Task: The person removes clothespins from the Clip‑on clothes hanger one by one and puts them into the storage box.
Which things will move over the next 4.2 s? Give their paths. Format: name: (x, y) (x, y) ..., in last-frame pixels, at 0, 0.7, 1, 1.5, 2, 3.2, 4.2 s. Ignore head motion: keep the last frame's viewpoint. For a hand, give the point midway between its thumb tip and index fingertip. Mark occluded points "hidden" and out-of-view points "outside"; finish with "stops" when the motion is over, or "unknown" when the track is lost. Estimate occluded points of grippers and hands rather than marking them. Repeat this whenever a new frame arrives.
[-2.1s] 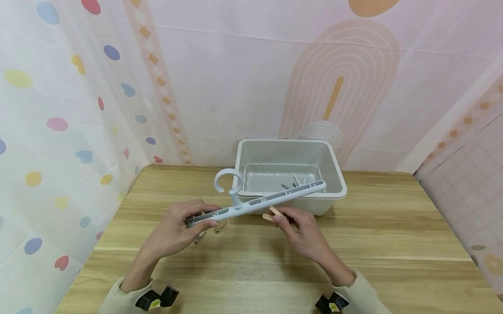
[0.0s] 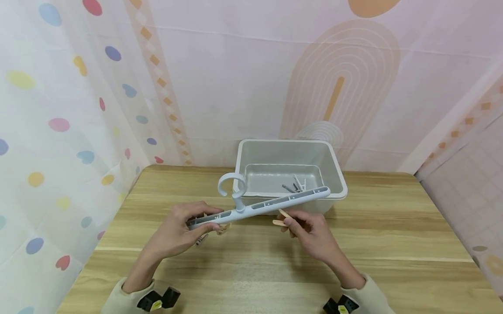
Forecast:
beige clothespin: (284, 219) (298, 220) (306, 216) (315, 204) (327, 189) (328, 157) (316, 146)
right hand: (270, 218) (284, 220) (292, 217) (302, 207) (315, 192) (314, 160) (303, 150)

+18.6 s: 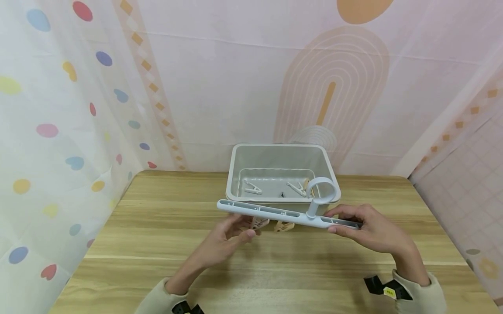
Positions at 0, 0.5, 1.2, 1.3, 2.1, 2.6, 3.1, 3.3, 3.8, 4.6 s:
dusty pink clothespin: (259, 223) (259, 225) (251, 221) (250, 220) (244, 219) (238, 216) (230, 215) (229, 207) (224, 189) (230, 174)
left hand: (246, 223) (251, 224) (242, 219) (241, 219) (235, 215) (231, 215) (225, 213) (223, 208) (216, 190) (224, 174)

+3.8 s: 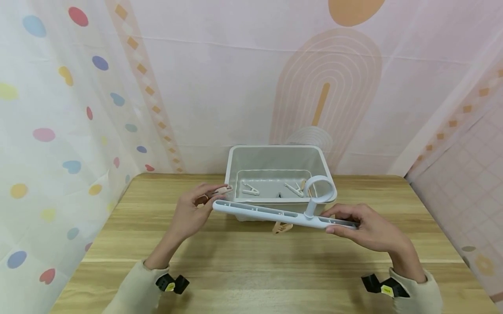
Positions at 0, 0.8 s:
dusty pink clothespin: (222, 190) (227, 175)
left hand: (214, 192) (221, 176)

